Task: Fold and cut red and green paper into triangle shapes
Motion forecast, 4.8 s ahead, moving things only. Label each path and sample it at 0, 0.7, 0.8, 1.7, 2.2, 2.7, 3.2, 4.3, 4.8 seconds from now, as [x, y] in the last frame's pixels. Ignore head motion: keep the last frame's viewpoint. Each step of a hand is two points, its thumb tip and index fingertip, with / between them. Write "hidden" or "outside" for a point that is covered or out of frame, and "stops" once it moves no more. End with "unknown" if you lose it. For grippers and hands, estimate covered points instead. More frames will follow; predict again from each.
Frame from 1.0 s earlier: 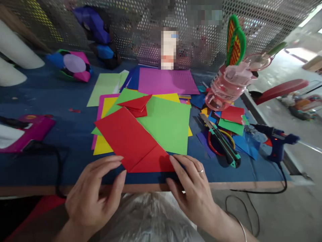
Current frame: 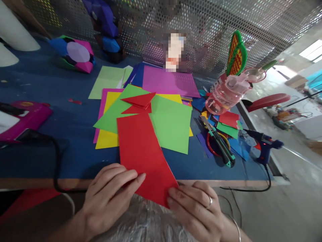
red paper sheet: [142, 155] [164, 150] [167, 147] [166, 141] [166, 139] [166, 138] [166, 137] [165, 135] [164, 134]
right hand: [179, 207]/[168, 200] [179, 184]/[168, 177] [180, 181]/[168, 176] [187, 173]/[176, 166] [184, 167]/[176, 167] [185, 165]/[178, 166] [178, 158]/[180, 166] [176, 155]/[181, 164] [172, 155]/[180, 161]

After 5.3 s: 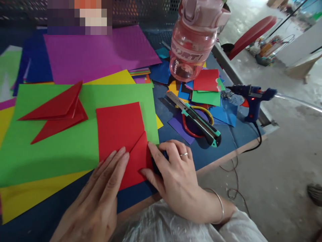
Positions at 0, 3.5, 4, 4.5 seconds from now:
red paper sheet: [122, 138] [123, 143] [122, 143] [124, 144]
right hand: [142, 166]/[148, 144] [148, 199]/[134, 188] [164, 188]/[150, 182] [163, 197]/[145, 186]

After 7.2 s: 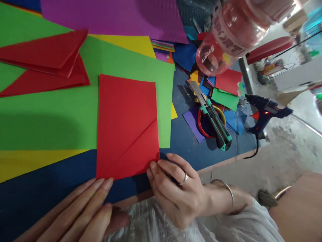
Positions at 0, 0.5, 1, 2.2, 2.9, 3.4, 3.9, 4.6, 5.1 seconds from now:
red paper sheet: [128, 126] hidden hidden [151, 140] [150, 148] [131, 123] [124, 123] [123, 124] [125, 118]
black and green utility knife: [210, 114] [210, 114] [207, 112] [189, 148] [191, 182] [187, 166] [181, 155] stops
right hand: [152, 181]/[147, 180] [166, 179]/[158, 173] [211, 123]/[216, 108] [204, 164]/[198, 145] [202, 199]/[196, 179] [198, 186]/[192, 162] [190, 174]/[185, 151] stops

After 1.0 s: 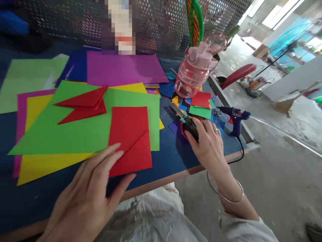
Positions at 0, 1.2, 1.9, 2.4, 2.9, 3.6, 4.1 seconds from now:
red paper sheet: hidden [141, 142] [140, 146] [129, 134] [125, 133] [124, 133] [126, 130]
black and green utility knife: [186, 122] [173, 149] [180, 181] [174, 166] [169, 158] stops
right hand: [189, 129]/[191, 118] [185, 160]/[180, 146] [190, 195]/[182, 176] [183, 181]/[177, 161] [176, 171]/[171, 153] stops

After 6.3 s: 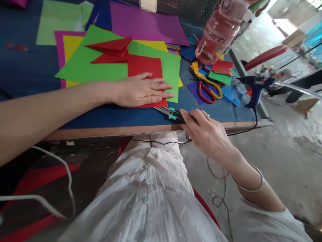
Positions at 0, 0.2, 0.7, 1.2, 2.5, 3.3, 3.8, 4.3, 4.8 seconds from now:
black and green utility knife: [175, 115] [175, 116] [173, 115] [170, 115] [169, 118] [166, 119] [163, 119] [158, 119] [157, 121]
left hand: [162, 99]/[170, 97] [162, 99]/[170, 97] [161, 99]/[171, 96] [162, 100]/[170, 97] [163, 102]/[170, 90] stops
right hand: [184, 124]/[181, 113] [184, 124]/[181, 114] [181, 123]/[178, 113] [180, 125]/[176, 112] [180, 127]/[177, 113] [177, 128]/[174, 114] [173, 129]/[170, 113] [170, 128]/[167, 114] [168, 129]/[165, 115]

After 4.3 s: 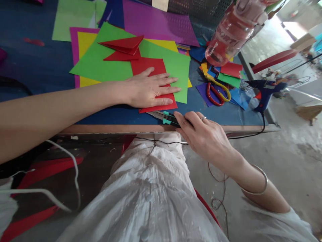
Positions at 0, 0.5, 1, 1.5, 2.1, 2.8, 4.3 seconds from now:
red paper sheet: [153, 82] [153, 83] [153, 82] [153, 82] [155, 84] [155, 88] [153, 96]
black and green utility knife: [169, 118] [168, 121] [167, 120] [167, 126] [218, 84] [225, 92] [225, 92]
small red paper triangle: hidden hidden hidden hidden [163, 105] [161, 101] [147, 71]
left hand: [172, 102]/[179, 90] [172, 102]/[178, 90] [172, 103]/[178, 89] [172, 103]/[178, 90] [172, 101]/[176, 84] [160, 102]/[158, 85] [141, 59]/[129, 62]
right hand: [180, 129]/[177, 114] [178, 129]/[175, 115] [179, 130]/[173, 117] [180, 136]/[173, 121] [222, 93]/[223, 85] [162, 62]/[155, 60] [160, 59]/[165, 72]

